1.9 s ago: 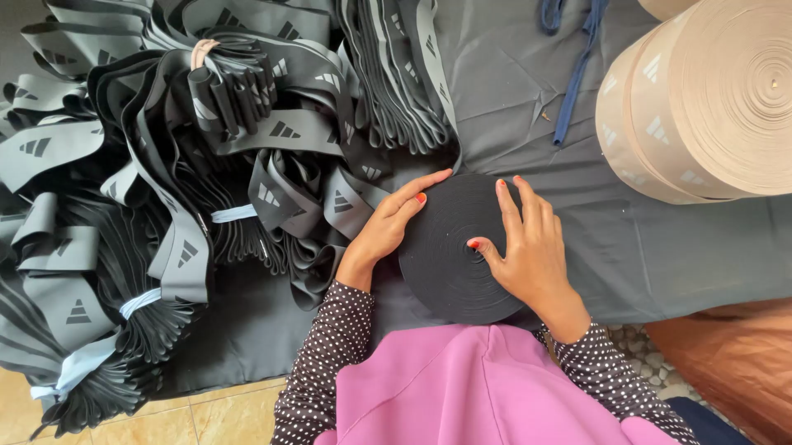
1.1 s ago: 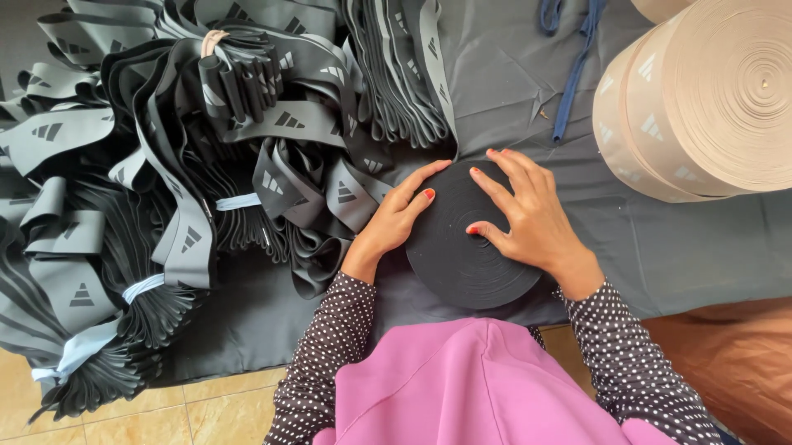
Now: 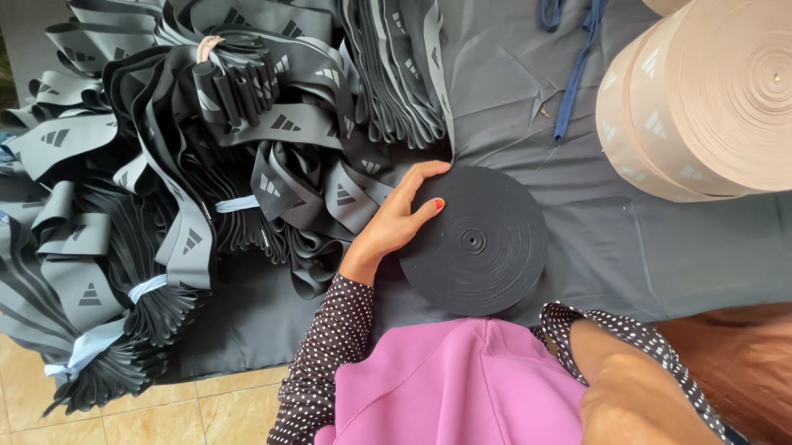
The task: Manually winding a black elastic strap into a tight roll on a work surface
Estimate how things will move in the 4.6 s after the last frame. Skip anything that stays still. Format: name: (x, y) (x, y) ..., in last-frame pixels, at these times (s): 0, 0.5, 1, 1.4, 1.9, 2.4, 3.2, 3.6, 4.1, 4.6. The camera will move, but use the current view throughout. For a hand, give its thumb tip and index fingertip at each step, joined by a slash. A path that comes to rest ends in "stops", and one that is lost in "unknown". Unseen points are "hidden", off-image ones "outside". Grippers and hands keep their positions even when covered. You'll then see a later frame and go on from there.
left hand: (441, 204)/(450, 167) (437, 208)/(446, 172) (434, 206)/(464, 168) (434, 207)/(461, 167) (434, 189)/(451, 162) (429, 185)/(449, 160) (428, 179)/(447, 157) stops

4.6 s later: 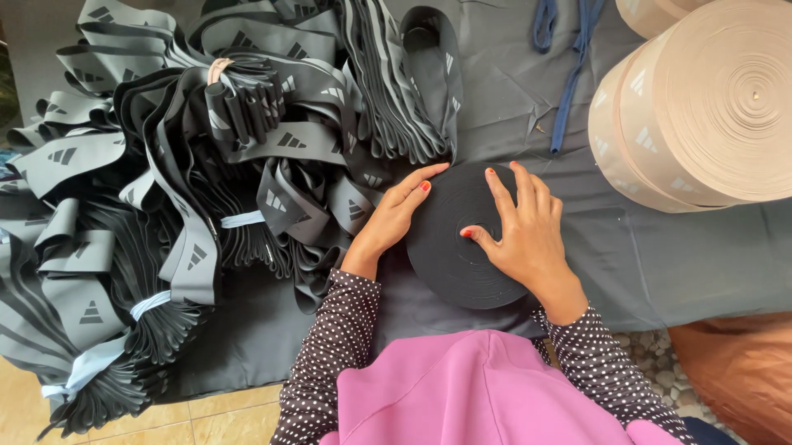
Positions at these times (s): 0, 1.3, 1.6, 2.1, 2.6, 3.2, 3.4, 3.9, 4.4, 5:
right hand: (462, 228)/(489, 170) (466, 224)/(472, 162) (465, 220)/(485, 158) (461, 227)/(489, 169) (466, 226)/(490, 166) (474, 223)/(494, 169) (472, 226)/(478, 173) (474, 219)/(505, 166) (474, 220)/(482, 159) (472, 216)/(498, 159)

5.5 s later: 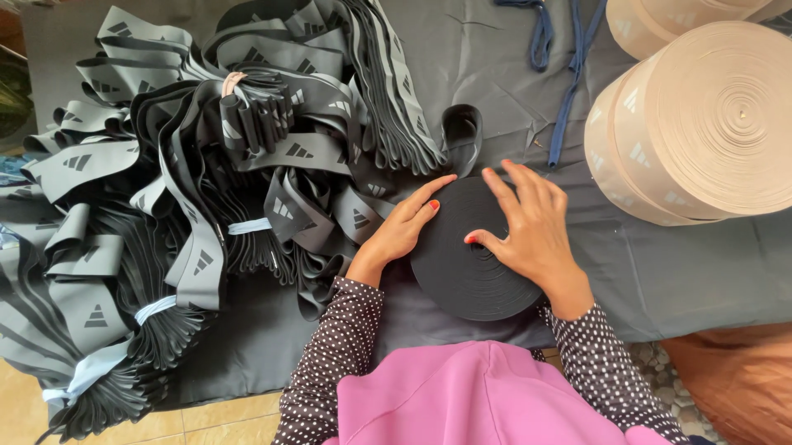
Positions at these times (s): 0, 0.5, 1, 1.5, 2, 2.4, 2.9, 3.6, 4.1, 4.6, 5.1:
black elastic strap roll: (480, 248) (480, 248) (476, 256) (477, 258) (476, 256) (477, 258) (477, 257) (474, 263) (476, 262) (484, 257) (484, 257)
right hand: (465, 235)/(486, 169) (476, 222)/(506, 173) (459, 235)/(481, 170) (438, 269)/(456, 204) (482, 240)/(511, 192) (470, 241)/(476, 188) (485, 228)/(512, 180) (472, 234)/(501, 173) (477, 241)/(504, 190) (474, 235)/(479, 176) (491, 233)/(525, 182)

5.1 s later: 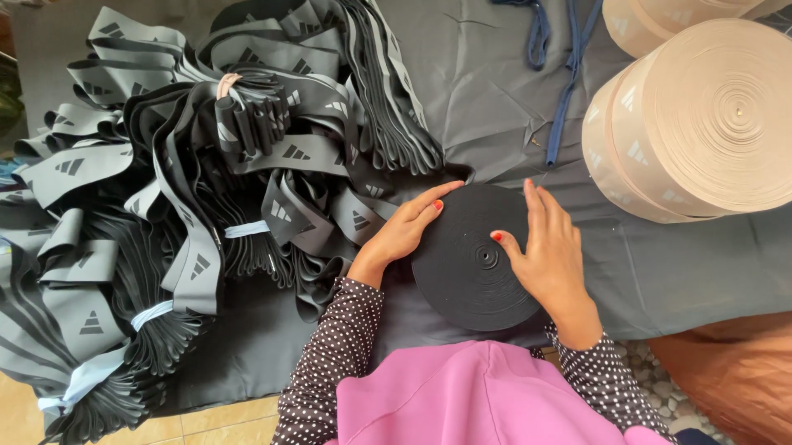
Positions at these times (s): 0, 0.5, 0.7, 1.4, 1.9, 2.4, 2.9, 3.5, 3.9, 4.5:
right hand: (492, 233)/(525, 181) (488, 230)/(501, 181) (486, 227)/(491, 177) (477, 225)/(497, 172) (492, 242)/(518, 192) (493, 229)/(496, 180) (466, 229)/(468, 178) (495, 226)/(519, 180) (484, 227)/(492, 180) (466, 221)/(473, 172)

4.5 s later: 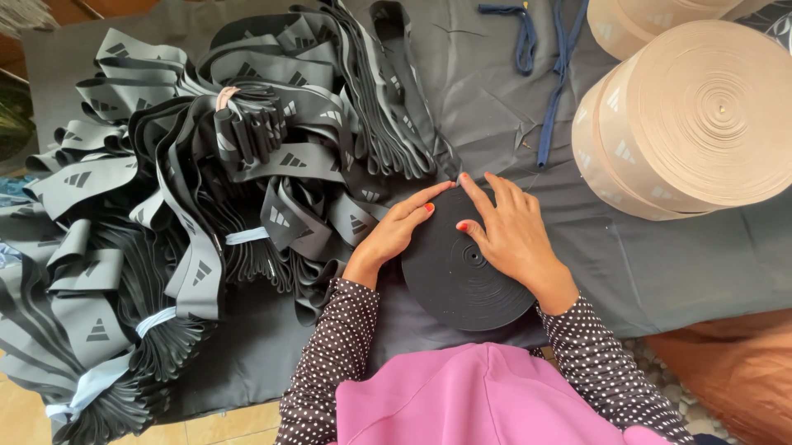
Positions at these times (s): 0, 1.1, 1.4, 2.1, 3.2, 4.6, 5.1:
right hand: (459, 222)/(465, 174) (484, 217)/(483, 178) (459, 225)/(462, 174) (478, 230)/(489, 185) (488, 232)/(504, 190) (482, 234)/(487, 193) (462, 230)/(460, 180)

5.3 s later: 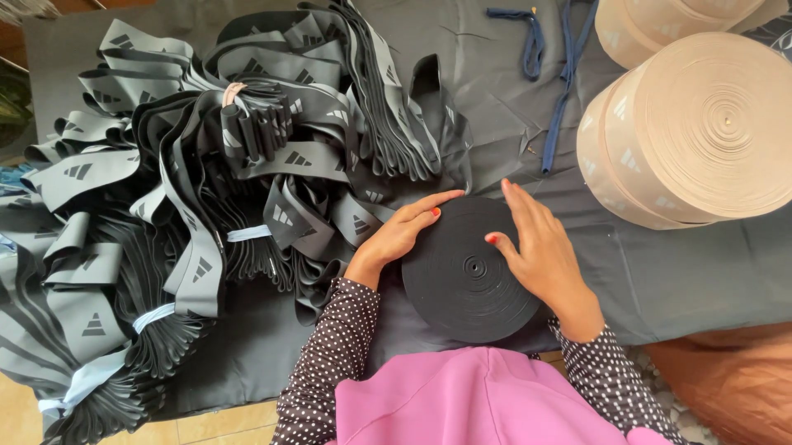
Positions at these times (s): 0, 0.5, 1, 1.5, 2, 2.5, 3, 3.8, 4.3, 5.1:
right hand: (484, 235)/(501, 182) (484, 239)/(487, 195) (469, 226)/(464, 183) (498, 242)/(512, 199) (484, 235)/(483, 185) (497, 242)/(514, 195) (491, 236)/(492, 196) (496, 247)/(510, 192) (492, 249)/(495, 201) (468, 251)/(490, 195)

